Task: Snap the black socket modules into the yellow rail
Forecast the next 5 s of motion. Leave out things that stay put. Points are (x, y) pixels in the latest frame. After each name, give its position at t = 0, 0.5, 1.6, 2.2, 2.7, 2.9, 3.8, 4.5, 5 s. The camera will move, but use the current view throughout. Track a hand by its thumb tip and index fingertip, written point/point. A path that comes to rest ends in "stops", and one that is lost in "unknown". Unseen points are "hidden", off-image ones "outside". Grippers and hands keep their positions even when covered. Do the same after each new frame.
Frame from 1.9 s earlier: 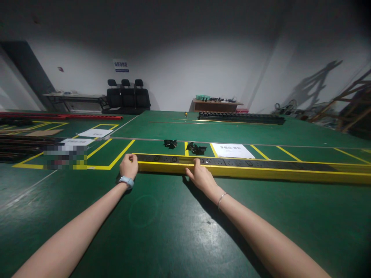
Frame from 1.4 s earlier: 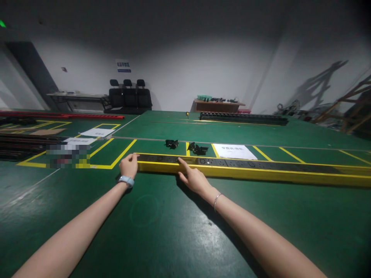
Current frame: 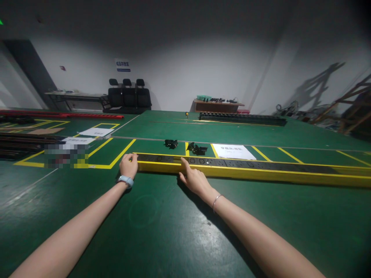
left hand: (135, 155)/(138, 158) (138, 154)/(142, 158) (137, 155)/(142, 159) (137, 156)/(141, 159) (139, 156)/(143, 161) (140, 156)/(144, 161) (139, 155)/(143, 160) (147, 158)/(151, 163) (147, 159)/(150, 162)
right hand: (181, 174)/(184, 158) (178, 175)/(177, 160) (178, 172)/(178, 160) (177, 172)/(177, 165) (173, 174)/(173, 157) stops

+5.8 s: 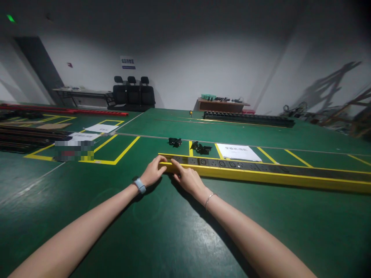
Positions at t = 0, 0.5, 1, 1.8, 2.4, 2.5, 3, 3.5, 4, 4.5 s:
long yellow rail: (261, 173) (266, 173) (266, 173) (278, 172) (282, 173) stops
black socket module: (177, 144) (177, 144) (177, 144) (177, 144) (179, 144) (179, 147) (183, 160) (185, 162) (184, 159) (185, 159)
left hand: (165, 166)/(167, 163) (157, 157)/(158, 156) (153, 163)/(159, 155) (179, 159)/(185, 155) (181, 148)/(179, 145) (180, 151)/(179, 148) (181, 165)/(181, 158) (182, 168)/(186, 156) (183, 162)/(182, 154) (185, 160)/(182, 155)
right hand: (176, 174)/(175, 158) (178, 173)/(176, 161) (179, 172)/(179, 163) (170, 179)/(167, 172) (172, 181)/(167, 174) (171, 181)/(167, 174) (172, 184)/(168, 178) stops

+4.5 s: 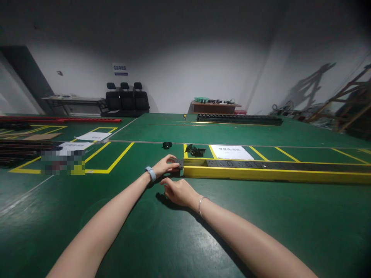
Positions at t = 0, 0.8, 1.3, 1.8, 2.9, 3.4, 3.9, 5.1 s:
black socket module: (179, 163) (179, 163) (179, 162) (180, 164) (200, 163) stops
black socket module: (169, 145) (169, 145) (169, 145) (169, 145) (169, 145) (169, 145) (170, 145) (174, 156)
left hand: (179, 165)/(177, 159) (179, 163)/(177, 159) (180, 162)/(176, 159) (181, 161)/(176, 160) (188, 162)/(194, 165) (168, 149)/(168, 145) (172, 153)/(168, 141) (174, 161)/(178, 151)

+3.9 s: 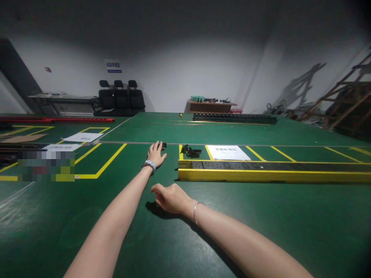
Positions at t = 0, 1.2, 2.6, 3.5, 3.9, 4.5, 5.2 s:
black socket module: (164, 145) (167, 158) (175, 165) (188, 165) stops
black socket module: hidden hidden hidden hidden hidden (170, 153) (163, 168)
left hand: (166, 153)/(162, 142) (168, 163)/(172, 152) (174, 172)/(179, 155) (177, 173)/(184, 168) (179, 151)/(179, 148) (169, 155)/(170, 155) (166, 175)/(166, 167)

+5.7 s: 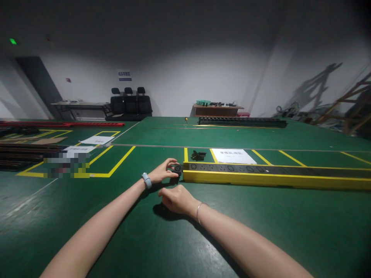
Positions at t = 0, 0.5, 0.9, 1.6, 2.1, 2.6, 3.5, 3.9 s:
black socket module: (176, 169) (177, 167) (178, 166) (185, 166) (186, 166) stops
left hand: (178, 176)/(178, 163) (180, 173)/(177, 160) (179, 173)/(177, 160) (184, 174)/(178, 161) (188, 176)/(184, 160) (193, 175)/(183, 158) (195, 175)/(188, 163) (194, 174)/(189, 163)

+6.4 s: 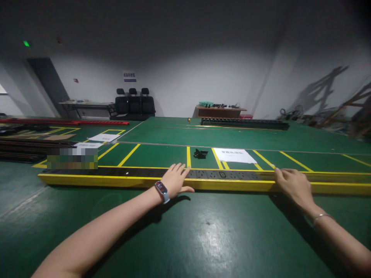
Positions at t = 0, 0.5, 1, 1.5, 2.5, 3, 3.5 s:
long yellow rail: (204, 181) (204, 182) (177, 179) (167, 177) (170, 176) (170, 176) (165, 175)
black socket module: (265, 176) (265, 176) (265, 176) (199, 169) (202, 169) (216, 167) (218, 168)
left hand: (195, 192)/(190, 168) (200, 184)/(188, 171) (160, 179)/(156, 167) (149, 178)/(147, 165) (149, 178)/(147, 165) (151, 179)/(150, 164) (181, 186)/(182, 170)

